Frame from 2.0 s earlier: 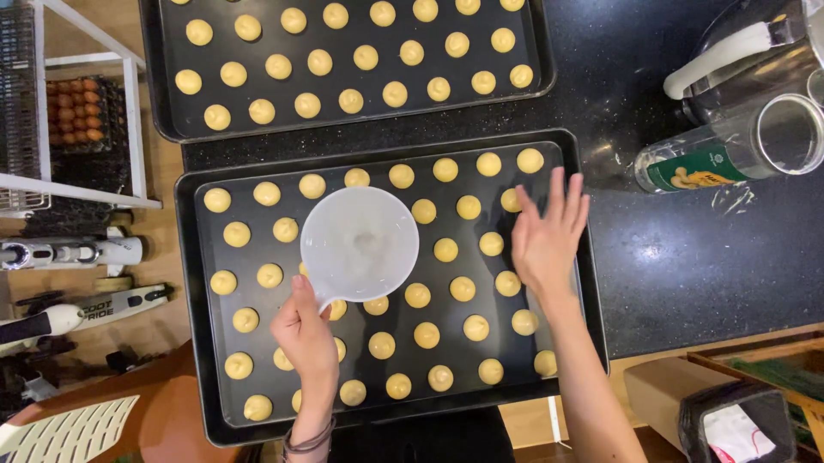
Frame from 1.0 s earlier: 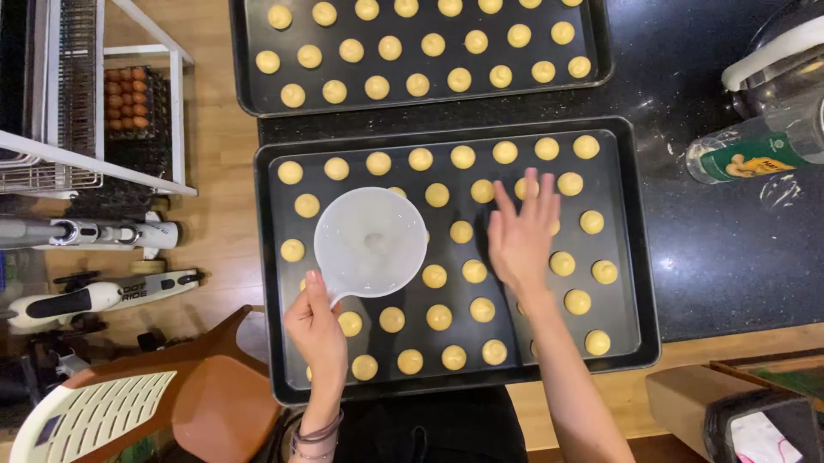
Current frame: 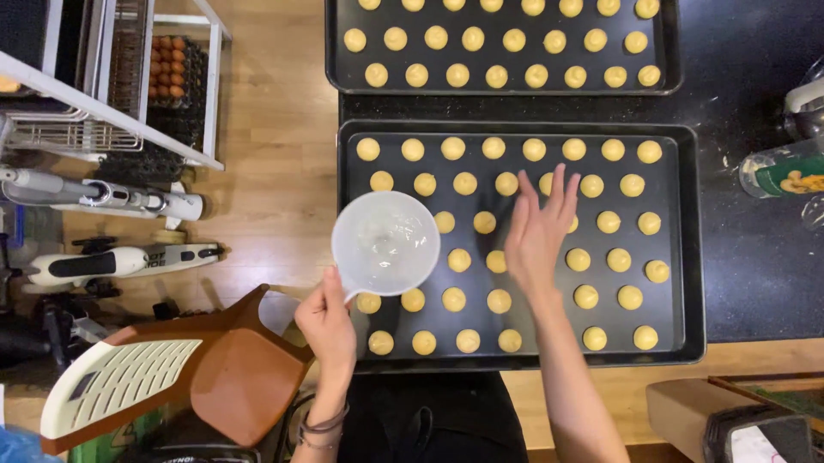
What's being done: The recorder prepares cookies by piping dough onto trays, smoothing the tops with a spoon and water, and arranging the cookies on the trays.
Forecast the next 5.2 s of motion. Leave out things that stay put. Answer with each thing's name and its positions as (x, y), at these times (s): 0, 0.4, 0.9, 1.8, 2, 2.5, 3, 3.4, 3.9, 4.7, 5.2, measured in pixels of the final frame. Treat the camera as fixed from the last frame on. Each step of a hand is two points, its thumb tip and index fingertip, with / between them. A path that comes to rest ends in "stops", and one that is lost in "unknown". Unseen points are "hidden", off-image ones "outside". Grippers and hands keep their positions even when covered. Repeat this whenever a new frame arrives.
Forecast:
translucent plastic measuring cup: (385, 243) (325, 239) (310, 239) (281, 217) (273, 219) (271, 249) (263, 269) (264, 267) (296, 269) (327, 266) (323, 261)
left hand: (331, 272)/(347, 300) (271, 279)/(304, 287) (253, 277)/(286, 291) (219, 248)/(244, 278) (213, 249)/(238, 280) (216, 269)/(224, 283) (203, 291)/(227, 304) (203, 291)/(226, 317) (235, 294)/(259, 312) (270, 294)/(291, 305) (266, 287)/(287, 308)
right hand: (523, 201)/(522, 174) (501, 200)/(514, 173) (454, 199)/(469, 170) (409, 195)/(420, 167) (365, 203)/(369, 171) (277, 273)/(264, 237) (353, 243)/(362, 217) (348, 252)/(356, 219) (383, 249)/(407, 222) (391, 248)/(403, 216) (431, 244)/(457, 215)

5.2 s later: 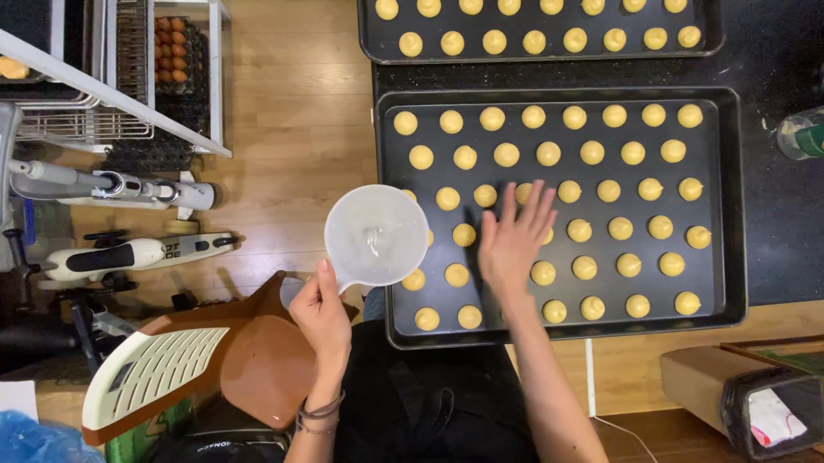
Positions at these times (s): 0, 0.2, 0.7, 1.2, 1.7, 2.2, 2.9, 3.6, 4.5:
translucent plastic measuring cup: (376, 235) (394, 231) (412, 231) (473, 238) (451, 228) (469, 226) (506, 235) (561, 247) (557, 239)
left hand: (323, 263)/(342, 284) (340, 257)/(356, 269) (359, 255)/(374, 263) (437, 254)/(422, 273) (402, 249)/(412, 271) (420, 249)/(430, 265) (456, 253)/(464, 269) (518, 266)/(516, 287) (511, 260)/(514, 289)
right hand: (481, 215)/(506, 185) (475, 215)/(492, 182) (476, 220)/(500, 190) (461, 285)/(468, 246) (524, 211)/(540, 181) (536, 221)/(548, 189) (602, 215)/(623, 186) (633, 212)/(642, 184) (665, 208)/(677, 188)

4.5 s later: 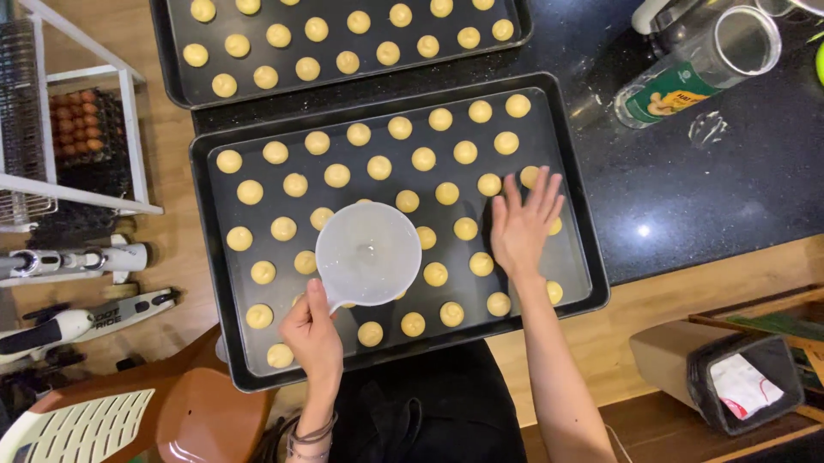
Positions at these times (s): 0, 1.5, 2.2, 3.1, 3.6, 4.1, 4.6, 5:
translucent plastic measuring cup: (368, 255) (357, 268) (352, 273) (279, 290) (252, 297) (167, 293) (166, 293) (153, 297)
left hand: (312, 286)/(331, 313) (299, 300)/(323, 313) (296, 308)/(323, 320) (215, 322)/(230, 349) (185, 321)/(201, 337) (92, 332)/(133, 348) (91, 327)/(125, 345) (79, 324)/(116, 333)
right hand: (496, 202)/(508, 180) (541, 237)/(555, 212) (498, 239)/(512, 210) (395, 294)/(427, 241) (384, 268)/(389, 240) (407, 250)/(422, 229) (357, 267)/(374, 243) (313, 272)/(323, 244)

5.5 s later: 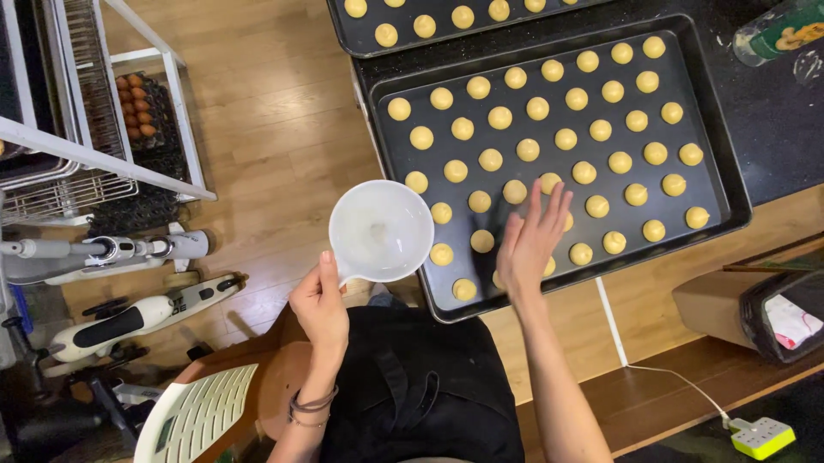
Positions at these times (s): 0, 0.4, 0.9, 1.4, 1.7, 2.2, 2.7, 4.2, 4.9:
translucent plastic measuring cup: (381, 231) (395, 250) (339, 241) (356, 238) (359, 242) (379, 258) (415, 274) (481, 260) (492, 257)
left hand: (327, 255)/(345, 260) (355, 270)/(347, 286) (287, 270)/(307, 287) (301, 264)/(320, 275) (303, 269)/(322, 279) (324, 289)/(344, 311) (363, 306)/(380, 321) (434, 280)/(439, 306) (444, 275)/(448, 306)
right hand: (510, 213)/(532, 182) (380, 303)/(389, 269) (481, 217)/(490, 191) (444, 232)/(448, 205) (446, 274)/(446, 241) (492, 265)/(498, 234) (534, 254)/(544, 229) (586, 237)/(599, 213) (648, 205)/(654, 188)

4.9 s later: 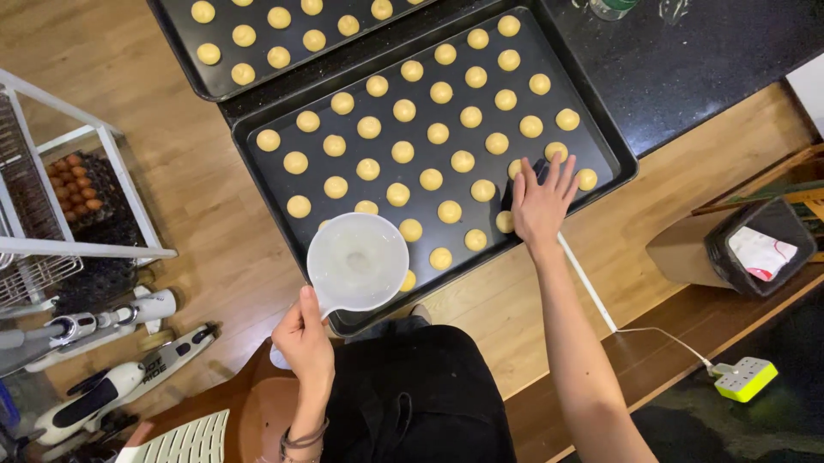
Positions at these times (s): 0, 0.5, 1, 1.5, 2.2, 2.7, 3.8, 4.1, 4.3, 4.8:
translucent plastic measuring cup: (358, 262) (377, 261) (464, 246) (363, 264) (334, 281) (318, 294) (287, 277) (296, 268) (324, 275) (308, 282)
left hand: (304, 292)/(321, 321) (326, 289)/(343, 311) (417, 262)/(414, 283) (313, 309)/(340, 325) (284, 331)/(321, 341) (266, 346)/(302, 352) (230, 320)/(264, 340) (240, 311)/(266, 337) (271, 311)/(279, 342) (256, 323)/(285, 339)
right hand: (519, 177)/(525, 160) (568, 156)/(578, 134) (486, 289)/(477, 254) (596, 188)/(600, 167) (556, 213)/(564, 190) (508, 238)/(518, 214) (485, 279)/(494, 254) (482, 275)/(487, 252) (352, 341)/(358, 284) (483, 258)/(486, 231)

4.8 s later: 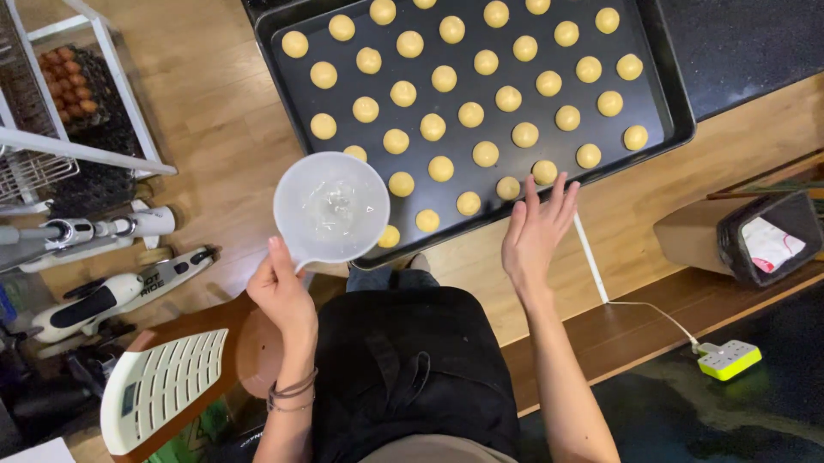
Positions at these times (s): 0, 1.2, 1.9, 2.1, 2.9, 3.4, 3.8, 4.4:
translucent plastic measuring cup: (331, 208) (336, 222) (315, 250) (298, 261) (303, 229) (132, 24) outside outside
left hand: (274, 243)/(302, 264) (283, 263)/(313, 272) (268, 300)/(299, 304) (251, 314)/(288, 314) (246, 267)/(274, 277) (55, 27)/(65, 61) outside outside
right hand: (521, 206)/(526, 178) (463, 228)/(479, 195) (418, 247)/(428, 210) (385, 275)/(377, 236) (355, 241)/(344, 191) (56, 80)/(111, 31) outside outside

